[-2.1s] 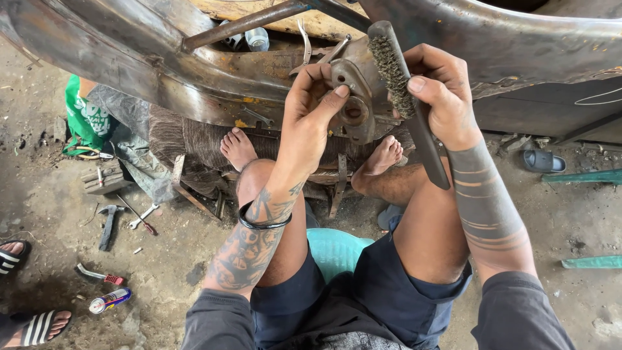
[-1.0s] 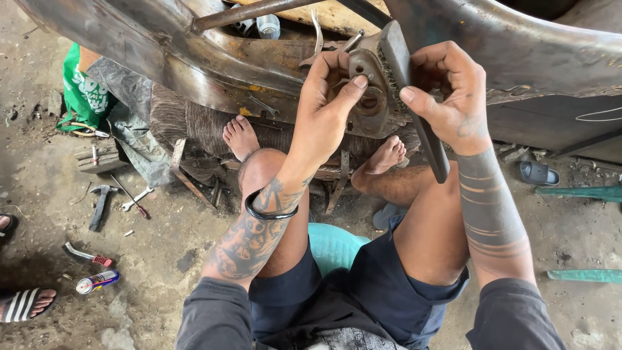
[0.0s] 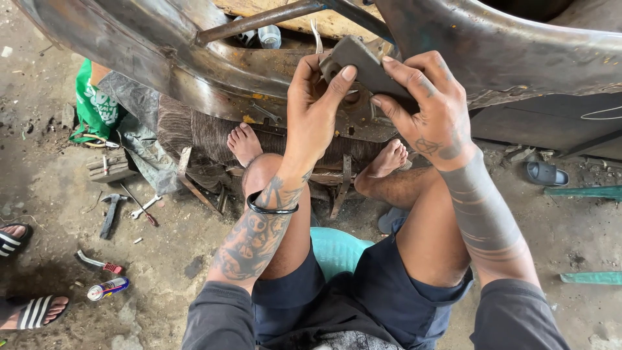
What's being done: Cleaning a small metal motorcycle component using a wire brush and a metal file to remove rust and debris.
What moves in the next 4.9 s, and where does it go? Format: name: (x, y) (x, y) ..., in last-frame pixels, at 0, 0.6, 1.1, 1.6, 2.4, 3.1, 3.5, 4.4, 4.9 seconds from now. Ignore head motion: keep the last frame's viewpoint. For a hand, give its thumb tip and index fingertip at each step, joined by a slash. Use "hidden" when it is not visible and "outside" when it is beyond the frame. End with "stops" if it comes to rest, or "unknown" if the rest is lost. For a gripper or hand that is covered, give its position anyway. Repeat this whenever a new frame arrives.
small oval metal bracket: (330, 74) (346, 90) (342, 93) (343, 94) (332, 99) (333, 94) (329, 91) (297, 89) (404, 203)
dark-handled wire brush: (384, 83) (385, 79) (394, 82) (382, 98) (368, 99) (384, 52) (460, 36) (618, 83) (449, 249)
left hand: (348, 73)/(340, 67) (342, 69)/(336, 65) (335, 66)/(338, 63) (334, 70)/(341, 48) (335, 65)/(331, 63) (330, 87)/(321, 70) (325, 86)/(319, 61) (292, 84)/(298, 63) (400, 202)/(404, 200)
right hand: (376, 92)/(387, 59) (391, 80)/(389, 52) (401, 77)/(398, 48) (386, 86)/(383, 72) (372, 97)/(383, 77) (386, 92)/(391, 75) (451, 58)/(458, 50) (596, 97)/(588, 87) (434, 274)/(437, 262)

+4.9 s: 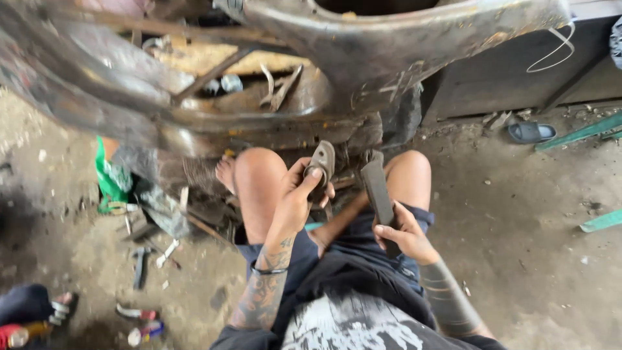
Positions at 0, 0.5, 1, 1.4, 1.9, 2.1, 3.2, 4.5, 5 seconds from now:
small oval metal bracket: (320, 171) (291, 209) (299, 220) (295, 221) (292, 223) (292, 221) (283, 225) (297, 225) (301, 231)
dark-handled wire brush: (381, 202) (347, 224) (347, 231) (362, 244) (349, 244) (344, 243) (341, 245) (357, 241) (353, 236)
left hand: (316, 171)/(320, 169) (283, 210)/(288, 203) (294, 221)/(291, 212) (293, 226)/(288, 215) (289, 227)/(284, 217) (288, 227)/(284, 217) (287, 228)/(283, 214) (300, 229)/(292, 214) (308, 234)/(303, 217)
right hand: (374, 227)/(374, 216) (349, 243)/(333, 237) (355, 246)/(346, 248) (365, 259)/(359, 261) (353, 260)/(347, 263) (349, 258)/(344, 261) (344, 259)/(341, 264) (362, 254)/(367, 260) (356, 249)/(360, 256)

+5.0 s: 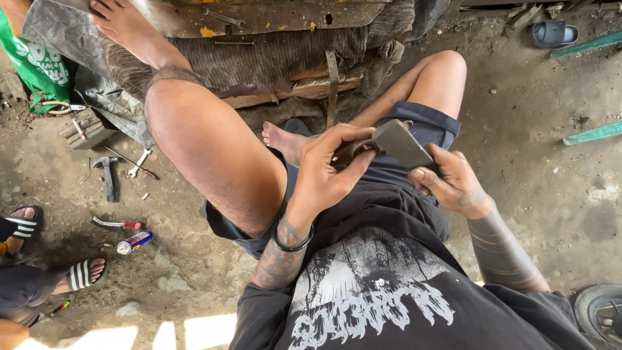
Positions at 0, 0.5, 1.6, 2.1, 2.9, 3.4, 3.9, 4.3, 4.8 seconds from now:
small oval metal bracket: (362, 148) (356, 149) (356, 113) (361, 114) (368, 139) (356, 120) (366, 139) (363, 126) (352, 129)
dark-handled wire brush: (409, 154) (411, 158) (392, 143) (396, 146) (413, 140) (413, 165) (411, 145) (421, 155) (415, 160)
left hand: (370, 152)/(369, 128) (370, 152)/(360, 138) (350, 126)/(335, 131) (361, 135)/(337, 134) (375, 145)/(362, 140) (350, 128)/(332, 128) (372, 140)/(361, 135) (357, 138)/(343, 135) (346, 139)/(330, 137)
right hand: (413, 170)/(415, 178) (418, 174)/(421, 183) (396, 164)/(388, 173) (398, 165)/(390, 174) (421, 153)/(427, 164) (417, 179)/(419, 179) (419, 160)/(424, 165) (425, 168)/(431, 167) (421, 170)/(425, 167)

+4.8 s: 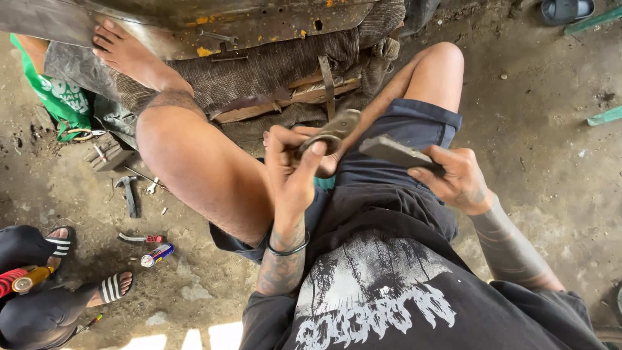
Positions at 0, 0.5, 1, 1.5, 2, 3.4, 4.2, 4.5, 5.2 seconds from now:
small oval metal bracket: (330, 135) (349, 146) (331, 134) (350, 146) (365, 156) (338, 143) (365, 132) (362, 126) (360, 126)
dark-handled wire brush: (408, 157) (402, 155) (405, 155) (404, 163) (404, 170) (397, 152) (396, 138) (393, 139) (408, 150)
left hand: (326, 145)/(310, 145) (347, 149)/(334, 147) (321, 143)/(305, 144) (339, 157)/(322, 152) (347, 167)/(336, 160) (354, 144)/(341, 141) (352, 138)/(346, 134) (353, 140)/(341, 135) (351, 146)/(334, 104)
right hand: (415, 168)/(420, 164) (409, 167)/(413, 167) (412, 169)/(414, 163) (411, 166)/(416, 153) (415, 166)/(412, 154) (406, 167)/(411, 181) (397, 155)/(383, 168) (395, 157)/(382, 165) (415, 171)/(401, 174)

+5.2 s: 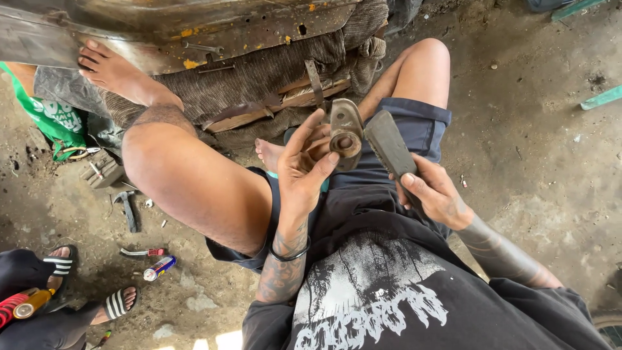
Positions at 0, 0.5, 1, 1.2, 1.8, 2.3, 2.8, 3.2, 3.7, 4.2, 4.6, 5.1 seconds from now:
small oval metal bracket: (345, 135) (364, 146) (376, 153) (364, 143) (345, 138) (352, 139) (366, 145) (361, 146) (350, 140) (361, 141) (365, 143) (360, 140)
dark-handled wire brush: (396, 156) (398, 149) (403, 146) (412, 133) (398, 150) (397, 150) (401, 143) (398, 141) (390, 145) (396, 136) stops
left hand: (337, 156)/(318, 116) (355, 167)/(348, 131) (363, 170)/(359, 135) (356, 161)/(348, 126) (340, 157)/(325, 121) (347, 162)/(333, 125) (354, 165)/(343, 129) (351, 164)/(341, 129) (345, 160)/(334, 124) (353, 161)/(342, 126) (356, 161)/(346, 126) (351, 159)/(340, 122)
right hand: (404, 176)/(390, 180) (405, 171)/(390, 175) (407, 166)/(389, 165) (415, 155)/(397, 154) (405, 171)/(398, 177) (403, 170)/(400, 179) (406, 164)/(400, 172) (403, 165)/(396, 172) (398, 168)/(392, 176) (400, 160)/(394, 169) stops

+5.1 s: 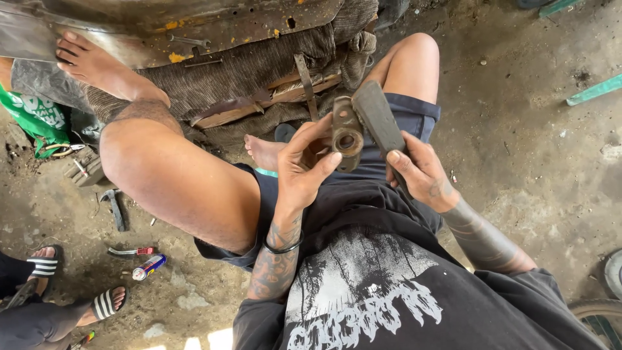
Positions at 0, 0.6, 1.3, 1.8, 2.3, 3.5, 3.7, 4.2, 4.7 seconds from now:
small oval metal bracket: (347, 134) (343, 138) (306, 120) (340, 137) (333, 146) (338, 139) (342, 146) (294, 136) (318, 140)
left hand: (339, 154)/(326, 116) (336, 157)/(323, 119) (304, 145)/(280, 111) (332, 152)/(319, 116) (326, 148)/(315, 112) (325, 145)/(321, 117) (331, 145)/(333, 125) (273, 136)/(277, 118) (301, 142)/(308, 135)
right hand: (390, 154)/(383, 160) (384, 157)/(377, 163) (386, 159)/(381, 168) (388, 157)/(388, 165) (391, 157)/(393, 161) (400, 147)/(398, 152) (400, 144)/(399, 148) (398, 156)/(398, 156) (392, 158)/(394, 164)

